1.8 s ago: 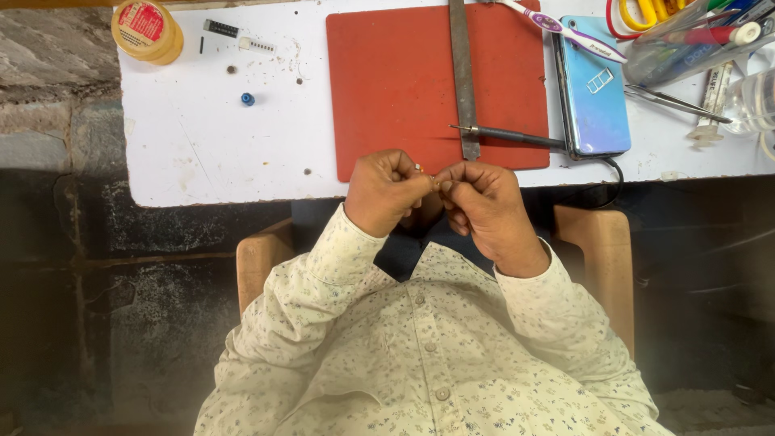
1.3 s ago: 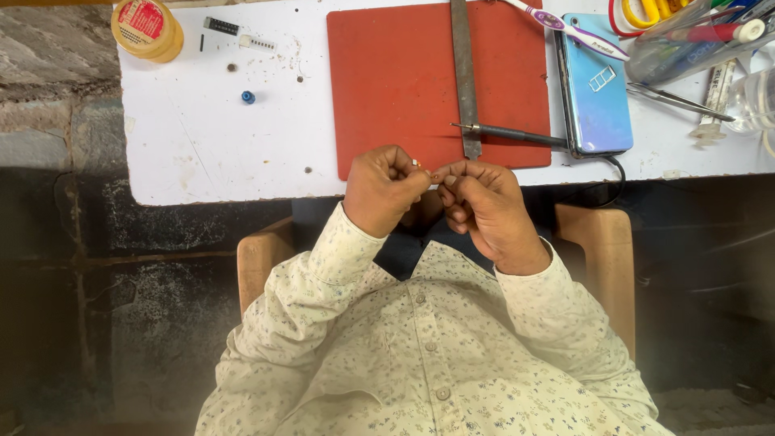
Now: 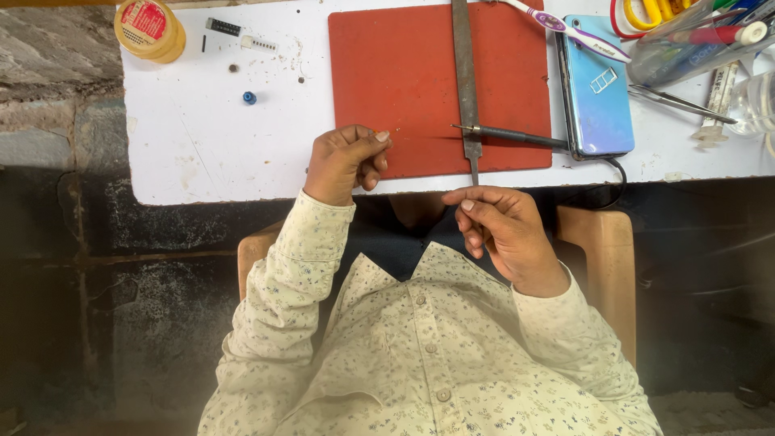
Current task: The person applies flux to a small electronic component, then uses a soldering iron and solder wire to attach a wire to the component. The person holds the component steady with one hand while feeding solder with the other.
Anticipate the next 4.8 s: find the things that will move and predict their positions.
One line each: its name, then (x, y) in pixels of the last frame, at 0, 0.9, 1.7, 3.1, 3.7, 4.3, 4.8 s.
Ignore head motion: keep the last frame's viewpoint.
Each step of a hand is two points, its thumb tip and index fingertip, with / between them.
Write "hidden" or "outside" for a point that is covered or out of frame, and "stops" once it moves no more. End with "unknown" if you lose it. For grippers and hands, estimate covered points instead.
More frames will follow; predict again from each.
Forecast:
small electronic component with thin wire: (387, 137) (395, 163) (397, 162) (418, 33) (415, 42) (417, 48) (418, 49)
left hand: (384, 133)/(380, 148) (394, 163)/(384, 175) (399, 170)/(390, 180) (412, 33)/(399, 46) (408, 49)/(396, 58) (410, 55)/(398, 64) (410, 56)/(396, 64)
right hand: (467, 205)/(450, 200) (418, 166)/(411, 166) (423, 175)/(416, 176) (451, 21)/(437, 24) (440, 31)/(431, 37) (437, 38)/(433, 47) (442, 40)/(432, 47)

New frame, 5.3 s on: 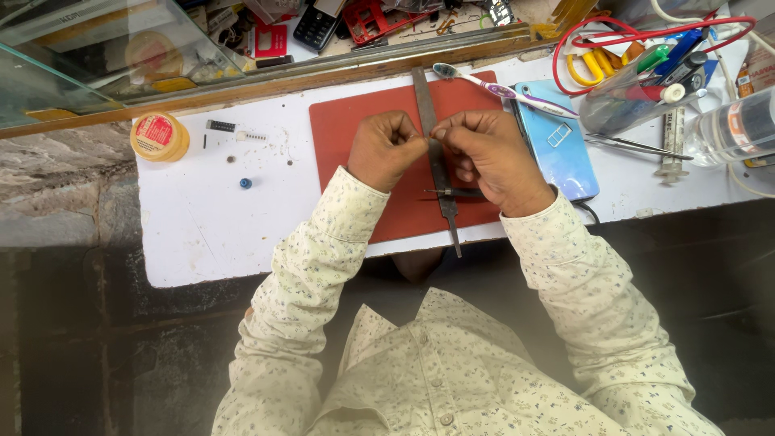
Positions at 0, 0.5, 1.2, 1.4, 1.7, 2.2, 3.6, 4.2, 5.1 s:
small electronic component with thin wire: (429, 138) (434, 149) (406, 156) (390, 177) (392, 190) (393, 199) (395, 193) (466, 215) (467, 212)
flux syringe: (672, 144) (672, 144) (672, 144) (672, 144) (672, 144) (672, 144) (641, 212) (538, 219) (533, 220)
left hand: (422, 142)/(410, 150) (427, 152)/(413, 160) (410, 161)/(404, 168) (385, 180)/(379, 187) (385, 193)/(383, 199) (385, 201)/(384, 201) (398, 196)/(391, 202) (465, 218)/(454, 231) (467, 217)/(458, 229)
right hand: (447, 133)/(440, 137) (452, 142)/(443, 149) (484, 145)/(475, 138) (587, 148)/(585, 139) (634, 170)/(645, 160) (732, 162)/(749, 155) (700, 226)/(695, 228) (583, 215)/(571, 220) (580, 213)/(569, 221)

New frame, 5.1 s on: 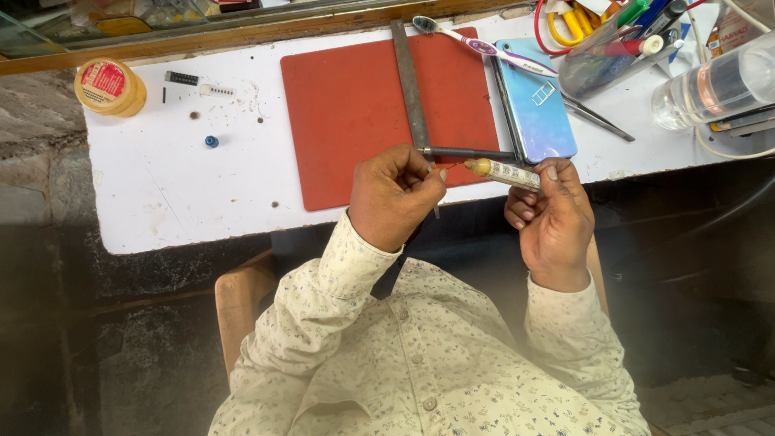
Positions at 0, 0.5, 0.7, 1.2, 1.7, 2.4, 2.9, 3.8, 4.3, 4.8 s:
right hand: (553, 166)/(542, 175) (561, 175)/(557, 180) (560, 177)/(558, 180) (561, 177)/(558, 178) (563, 182)/(561, 183) (561, 189)/(561, 192) (561, 191)/(561, 194) (569, 191)/(567, 194) stops

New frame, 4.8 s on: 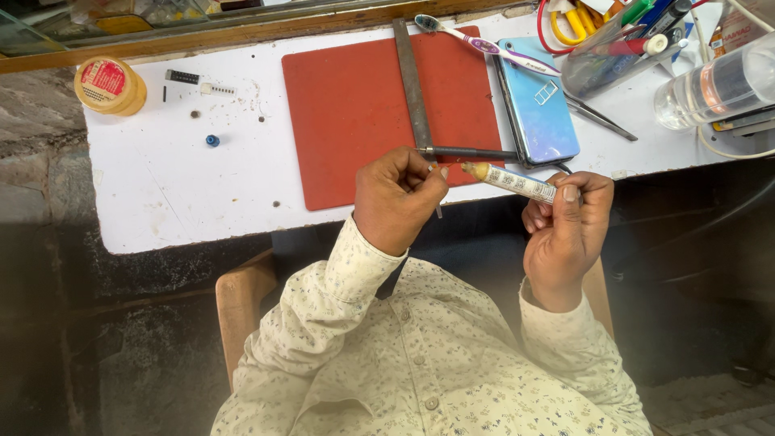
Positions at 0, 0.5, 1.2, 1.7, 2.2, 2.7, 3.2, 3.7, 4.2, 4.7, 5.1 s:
small electronic component with thin wire: (441, 168) (445, 172) (449, 173) (383, 166) (376, 189) (458, 242) (433, 239) (497, 207) (614, 205) (477, 205) (427, 181)
flux syringe: (512, 182) (509, 184) (510, 182) (694, 134) (645, 105) stops
black soldering iron: (470, 153) (470, 153) (470, 153) (470, 153) (470, 153) (467, 155) (467, 158) (483, 175) (578, 179) (584, 193) (509, 223)
left hand: (443, 171)/(434, 186) (444, 177)/(435, 192) (447, 179)/(436, 195) (372, 171)/(368, 180) (372, 188)/(370, 195) (449, 246)/(443, 248) (424, 244)/(423, 243) (493, 210)/(497, 207) (596, 213)/(602, 214) (472, 206)/(472, 208) (419, 183)/(415, 197)
right hand: (570, 186)/(567, 187) (566, 191)/(564, 196) (566, 190)/(565, 195) (712, 167)/(716, 173) (638, 135)/(659, 129) (486, 183)/(488, 161) (485, 167)/(485, 152) (497, 198)/(501, 175) (503, 263)/(529, 241) (600, 245)/(588, 189) (528, 249)/(519, 218)

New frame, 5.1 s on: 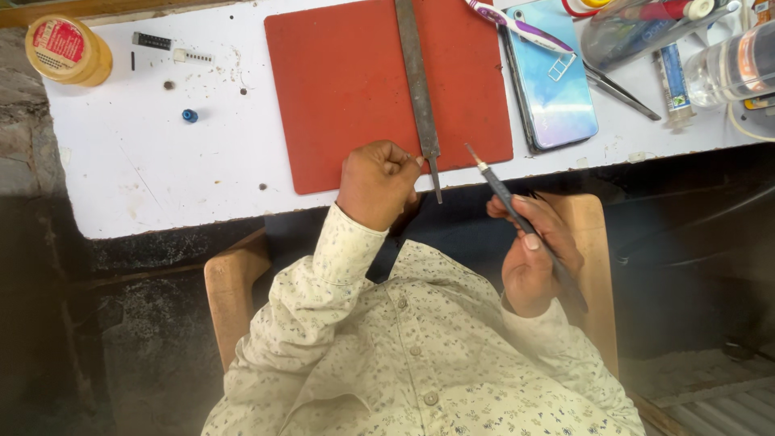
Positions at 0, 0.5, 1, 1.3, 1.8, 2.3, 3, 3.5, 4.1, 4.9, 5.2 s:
black soldering iron: (511, 206) (501, 209) (508, 188) (507, 191) (503, 206) (480, 225) (472, 229) stops
right hand: (530, 232)/(522, 199) (490, 201)/(496, 195) (505, 180)/(504, 180) (501, 184)/(502, 180) (486, 197)/(490, 189) (461, 215)/(471, 206) (456, 213)/(464, 207) stops

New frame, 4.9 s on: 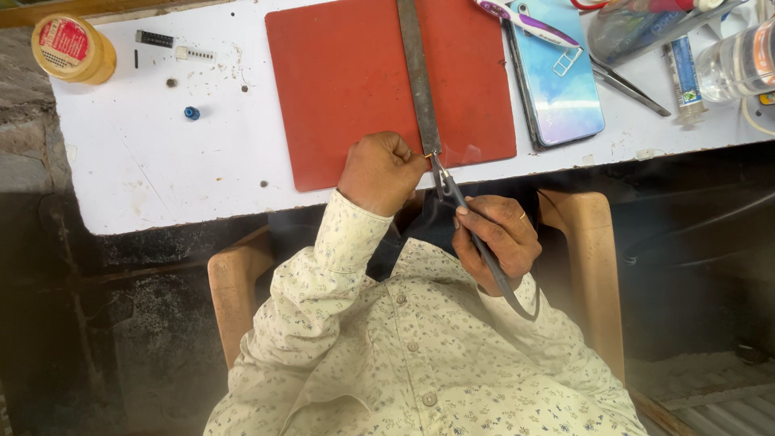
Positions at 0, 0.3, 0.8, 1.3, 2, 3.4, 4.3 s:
black soldering iron: (471, 228) (471, 228) (471, 228) (465, 228) (473, 229) (504, 204) (496, 208)
right hand: (456, 215)/(463, 209) (456, 214)/(461, 210) (456, 215)/(463, 208) (453, 220)/(458, 212) (459, 215)/(466, 208) (494, 196)/(495, 187) (480, 201)/(481, 189)

